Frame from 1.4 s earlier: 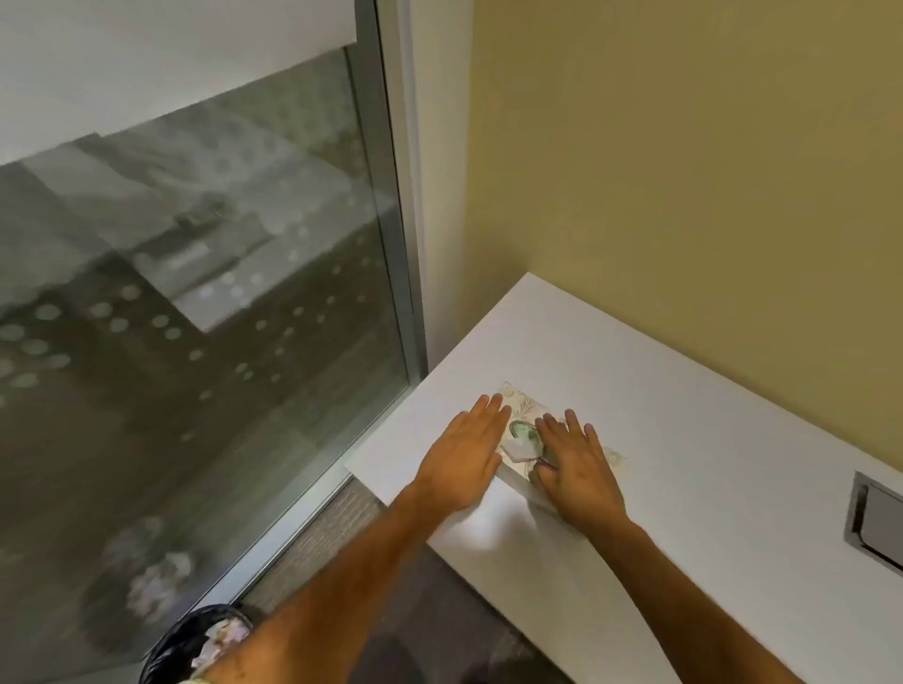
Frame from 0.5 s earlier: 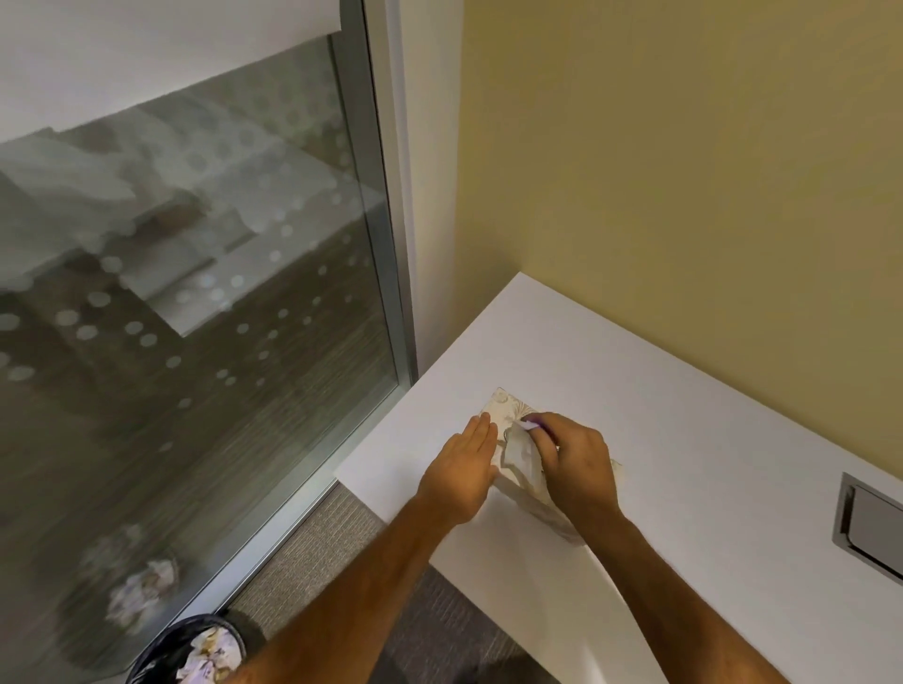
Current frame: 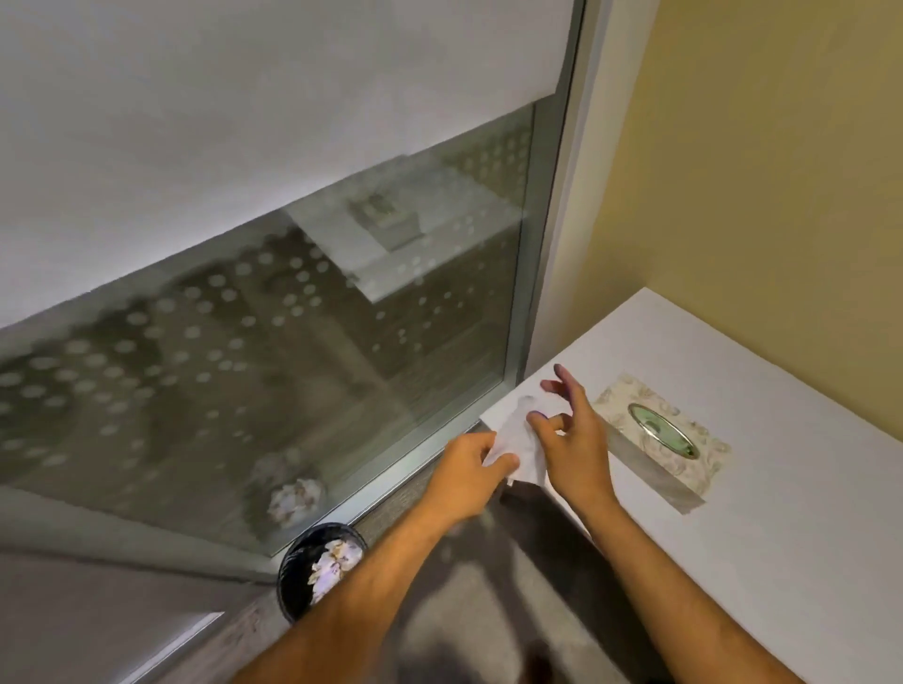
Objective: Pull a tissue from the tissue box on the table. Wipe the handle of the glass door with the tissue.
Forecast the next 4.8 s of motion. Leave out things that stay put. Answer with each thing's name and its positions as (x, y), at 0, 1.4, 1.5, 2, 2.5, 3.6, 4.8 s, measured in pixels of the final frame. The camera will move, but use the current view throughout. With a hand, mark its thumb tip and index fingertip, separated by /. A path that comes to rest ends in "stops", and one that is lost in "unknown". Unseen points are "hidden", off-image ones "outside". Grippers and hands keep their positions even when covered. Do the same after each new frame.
white paper tissue: (519, 440) outside outside outside outside outside outside
left hand: (514, 460)/(516, 467) outside outside outside outside outside outside
right hand: (530, 407)/(546, 370) outside outside outside outside outside outside

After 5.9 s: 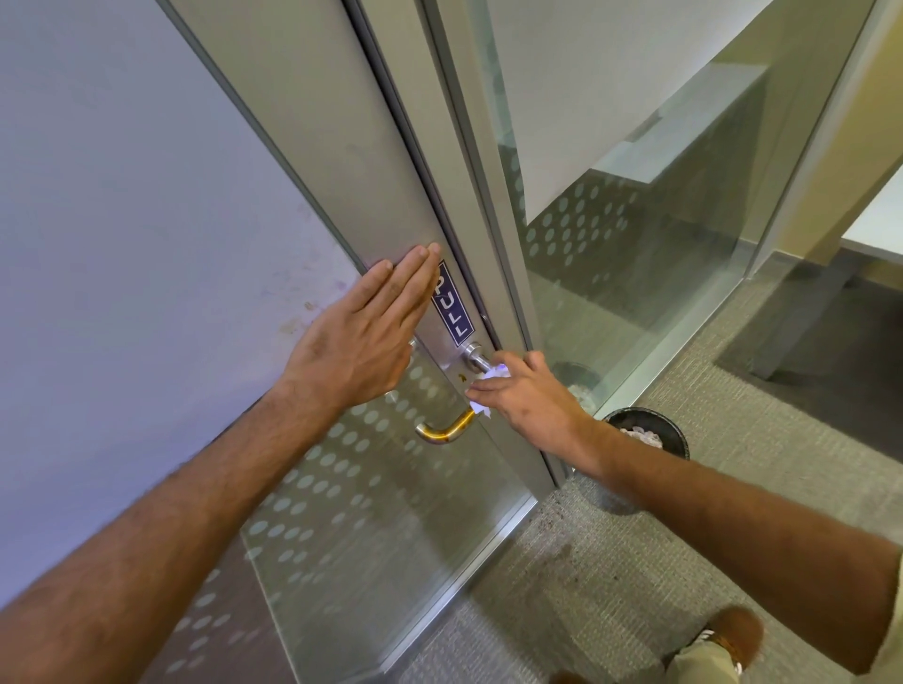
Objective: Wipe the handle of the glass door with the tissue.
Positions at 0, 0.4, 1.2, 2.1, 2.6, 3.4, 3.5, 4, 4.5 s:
white paper tissue: (488, 389) (438, 435) (408, 439) (492, 407) (467, 464) (461, 395) (466, 398) (478, 404) (455, 401)
right hand: (510, 411)/(470, 395) (443, 435)/(432, 421) (413, 432)/(408, 431) (497, 397)/(502, 390) (466, 450)/(468, 443) (459, 389)/(463, 377) (462, 394)/(469, 388) (476, 403)/(480, 395) (453, 396)/(457, 389)

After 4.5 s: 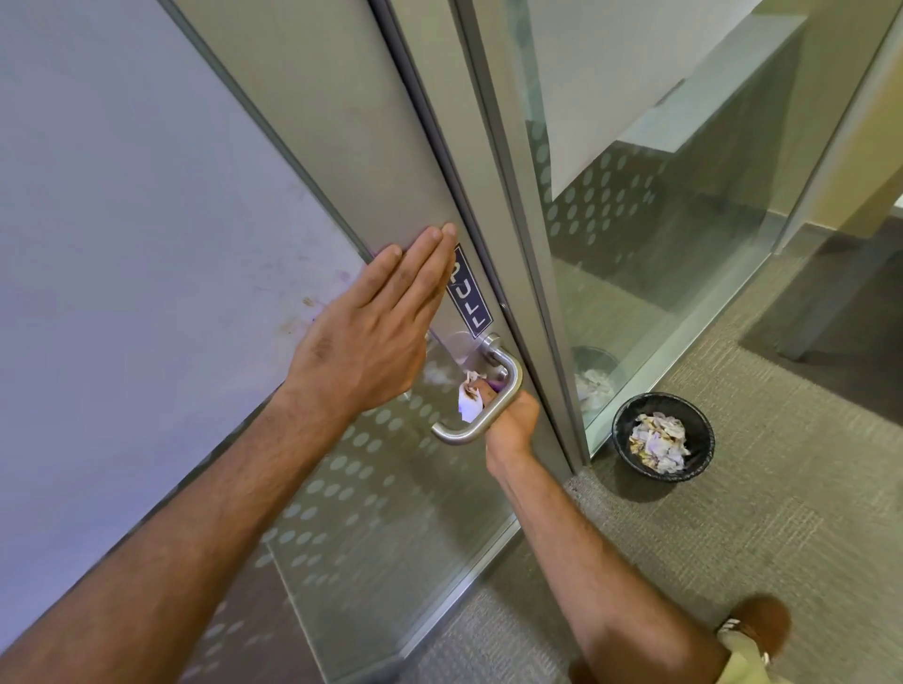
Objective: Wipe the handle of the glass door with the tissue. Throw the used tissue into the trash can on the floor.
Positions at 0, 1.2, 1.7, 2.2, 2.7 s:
white paper tissue: (473, 396) (514, 374) (463, 367) (579, 361) (686, 356)
left hand: (425, 320)/(449, 233) (428, 318)/(446, 232) (423, 320)/(445, 237) (448, 354)/(464, 266) (628, 403)/(591, 355)
right hand: (469, 391)/(475, 384) (517, 377)/(513, 367) (472, 366)/(464, 361) (589, 360)/(576, 354) (700, 360)/(691, 339)

